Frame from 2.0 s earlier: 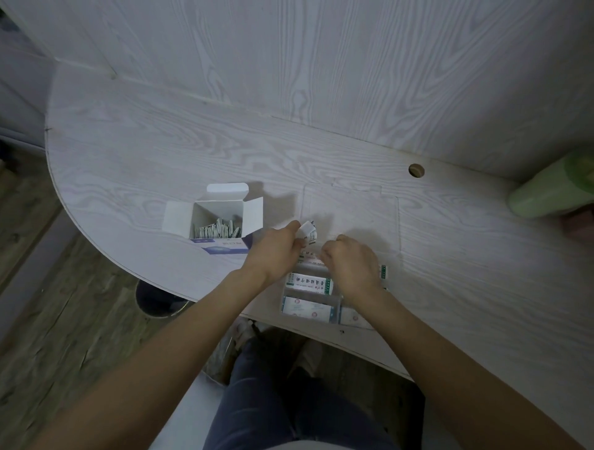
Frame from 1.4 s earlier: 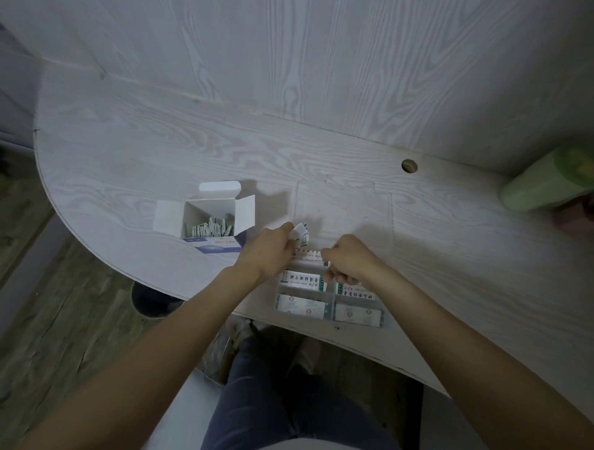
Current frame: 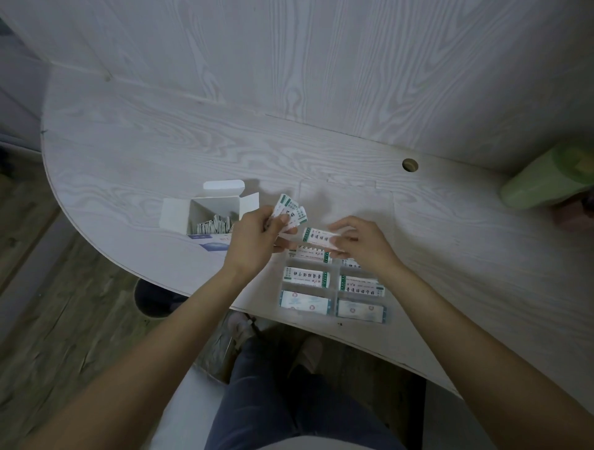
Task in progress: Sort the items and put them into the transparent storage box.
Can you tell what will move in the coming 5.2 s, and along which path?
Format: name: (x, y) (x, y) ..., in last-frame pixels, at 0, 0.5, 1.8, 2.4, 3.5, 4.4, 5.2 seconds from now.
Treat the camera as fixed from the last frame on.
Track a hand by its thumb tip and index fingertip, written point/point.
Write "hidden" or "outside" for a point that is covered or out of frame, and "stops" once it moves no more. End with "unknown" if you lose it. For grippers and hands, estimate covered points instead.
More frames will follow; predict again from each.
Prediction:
bunch of green-and-white bandages: (289, 212) (289, 220) (308, 229) (307, 220) (295, 214) (296, 220) (379, 252)
green-and-white wrapped bandage: (322, 238) (305, 252) (313, 252) (315, 254) (315, 254) hidden hidden
green-and-white wrapped bandage: hidden hidden hidden hidden (317, 241) (304, 252) (299, 253)
left hand: (282, 214)/(288, 219) (285, 221)/(289, 225) (299, 230)/(297, 237) (302, 223)/(303, 227) (288, 218)/(292, 228) (288, 222)/(295, 230) (354, 243)/(357, 245)
right hand: (332, 240)/(329, 235) (315, 244)/(318, 248) (335, 250)/(337, 259) (326, 229)/(326, 235) (330, 236)/(326, 232) (317, 243)/(316, 242) (385, 247)/(384, 248)

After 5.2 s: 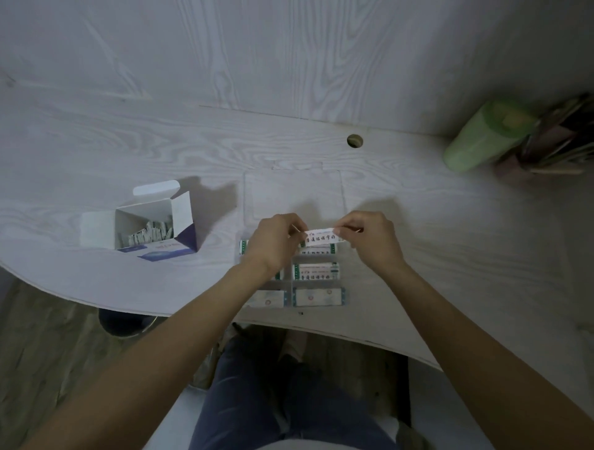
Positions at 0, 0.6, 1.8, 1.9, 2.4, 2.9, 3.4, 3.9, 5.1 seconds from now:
bunch of green-and-white bandages: (320, 237) (314, 247) hidden hidden hidden hidden hidden (314, 245) (314, 245)
bunch of green-and-white bandages: hidden hidden hidden hidden hidden hidden (136, 230) (156, 186) (215, 203)
left hand: (302, 230)/(306, 231) (292, 237)/(292, 233) (134, 243)/(130, 198) (133, 245)/(131, 199) (130, 250)/(132, 210) (131, 249)/(129, 203) (141, 250)/(129, 198) (156, 191)/(159, 209) (218, 207)/(223, 209)
right hand: (334, 229)/(332, 230) (331, 239)/(334, 240) (164, 229)/(151, 228) (169, 233)/(153, 230) (156, 231)/(156, 240) (147, 228)/(145, 230) (138, 209)/(137, 213) (169, 182)/(167, 178) (270, 236)/(269, 239)

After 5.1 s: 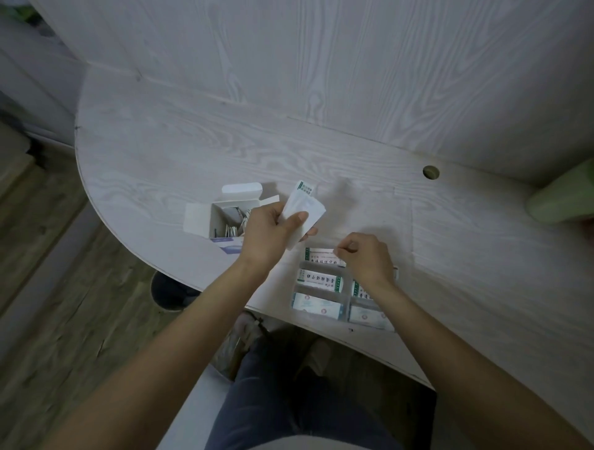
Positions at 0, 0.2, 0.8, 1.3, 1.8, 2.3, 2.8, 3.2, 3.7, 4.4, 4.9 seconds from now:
bunch of green-and-white bandages: (302, 209) (302, 208) (309, 206) (312, 208) (324, 200) (332, 211) (351, 213) (345, 222) (363, 233) (366, 231) (362, 233)
green-and-white wrapped bandage: (324, 256) (324, 257) (325, 257) (350, 263) stops
green-and-white wrapped bandage: hidden hidden hidden hidden (338, 228) (360, 230) (376, 248) (394, 261) (379, 268) (385, 270) (385, 270)
left hand: (304, 213)/(308, 216) (305, 212)/(308, 217) (313, 210)/(317, 206) (318, 215)/(321, 207) (329, 215)/(331, 209) (336, 219)/(341, 222) (347, 224)/(356, 237) (339, 233)/(352, 243) (357, 241)/(364, 252) (358, 245)/(369, 256) (362, 240)/(355, 265)
right hand: (335, 248)/(335, 251) (338, 249)/(340, 253) (343, 251)/(355, 263) (343, 211)/(335, 220) (342, 217)/(342, 208) (365, 224)/(368, 223) (372, 251)/(377, 236) (394, 261)/(393, 250) (386, 262)/(381, 258) (387, 249)/(381, 235) (386, 239)/(385, 229)

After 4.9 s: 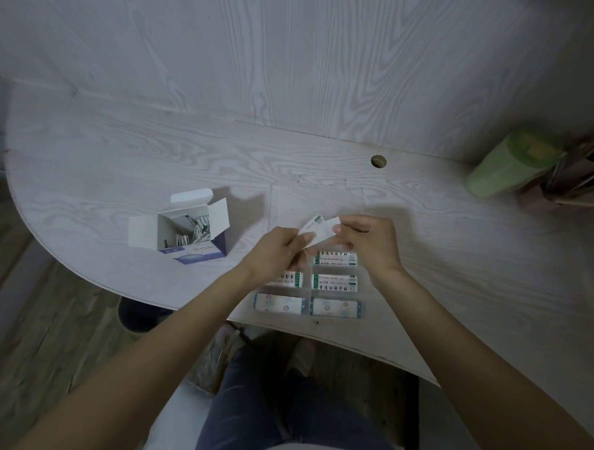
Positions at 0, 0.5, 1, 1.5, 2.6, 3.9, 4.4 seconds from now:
bunch of green-and-white bandages: (310, 225) (298, 215) (303, 215) (316, 226) (334, 260) hidden hidden
green-and-white wrapped bandage: (322, 231) (338, 252) (331, 257) (328, 258) hidden hidden hidden
left hand: (312, 232)/(307, 257) (290, 218)/(303, 236) (297, 217)/(308, 237) (309, 225)/(310, 234) (315, 245)/(319, 244) (178, 250)/(163, 198) (176, 246)/(169, 206)
right hand: (335, 229)/(334, 220) (348, 247)/(351, 240) (344, 252)/(341, 250) (336, 251)/(333, 239) (355, 253)/(352, 256) (212, 219)/(208, 214) (166, 231)/(175, 228)

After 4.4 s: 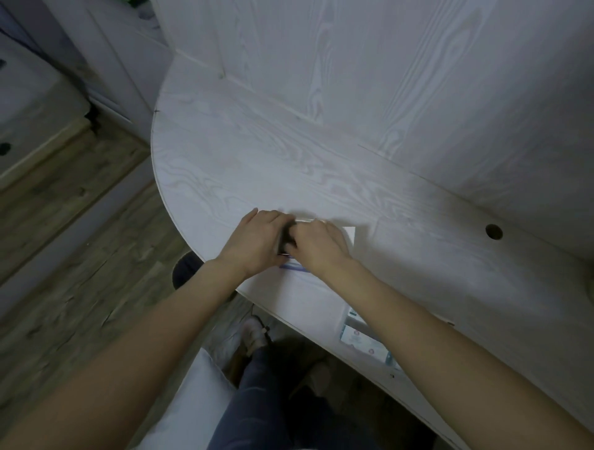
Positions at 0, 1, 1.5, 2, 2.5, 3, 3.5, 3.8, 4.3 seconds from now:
bunch of assorted wrapped bandages: hidden (367, 244) (422, 292) (419, 304) (412, 297) (411, 306) (414, 307) (422, 311) (406, 291)
blue-and-white wrapped bandage: hidden hidden hidden (435, 329) (444, 355) (424, 373) stops
left hand: (290, 253)/(295, 214) (368, 257)/(360, 247) (428, 302)/(425, 308) (424, 326)/(430, 320) (420, 309)/(418, 300) (418, 321)/(420, 312) (423, 326)/(422, 314) (433, 329)/(435, 320) (419, 293)/(415, 306)
right hand: (288, 237)/(293, 236) (374, 250)/(375, 236) (432, 304)/(436, 288) (436, 326)/(442, 317) (459, 355)/(464, 355) (441, 370)/(442, 371) (441, 362)/(447, 365) (449, 332)/(445, 328) (448, 304)/(445, 308)

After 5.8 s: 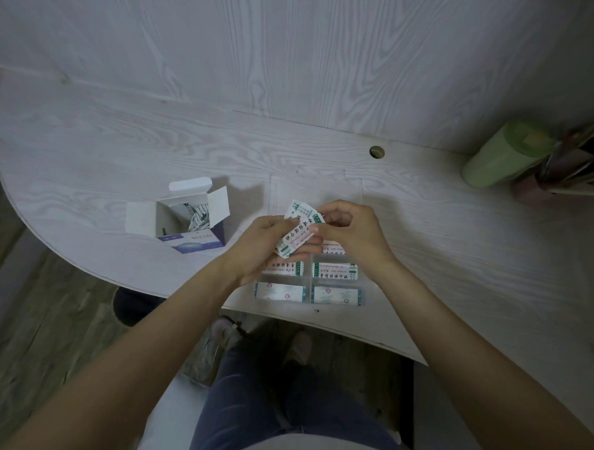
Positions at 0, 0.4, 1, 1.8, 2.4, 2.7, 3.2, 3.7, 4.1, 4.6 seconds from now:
bunch of assorted wrapped bandages: (299, 216) (288, 216) (285, 217) (300, 214) (295, 213) (295, 213) (298, 213) (297, 214) (301, 209) (287, 209)
green-and-white wrapped bandage: (298, 238) (304, 243) (330, 229) (332, 245) (329, 245) (324, 245) (325, 245) (331, 246) (331, 246) hidden
green-and-white wrapped bandage: hidden hidden hidden hidden hidden hidden hidden hidden (319, 230) (335, 241)
left hand: (298, 220)/(314, 229) (298, 235)/(301, 220) (290, 218)/(293, 212) (303, 216)/(305, 208) (299, 217)/(302, 207) (299, 216)/(303, 208) (302, 216)/(306, 208) (303, 219)/(304, 210) (316, 216)/(316, 214) (298, 207)/(302, 206)
right hand: (309, 229)/(312, 214) (309, 234)/(310, 224) (341, 227)/(340, 210) (345, 238)/(342, 234) (341, 238)/(332, 233) (328, 238)/(334, 241) (337, 232)/(339, 232) (327, 220)/(322, 217) (331, 218)/(328, 215) (346, 237)/(342, 233)

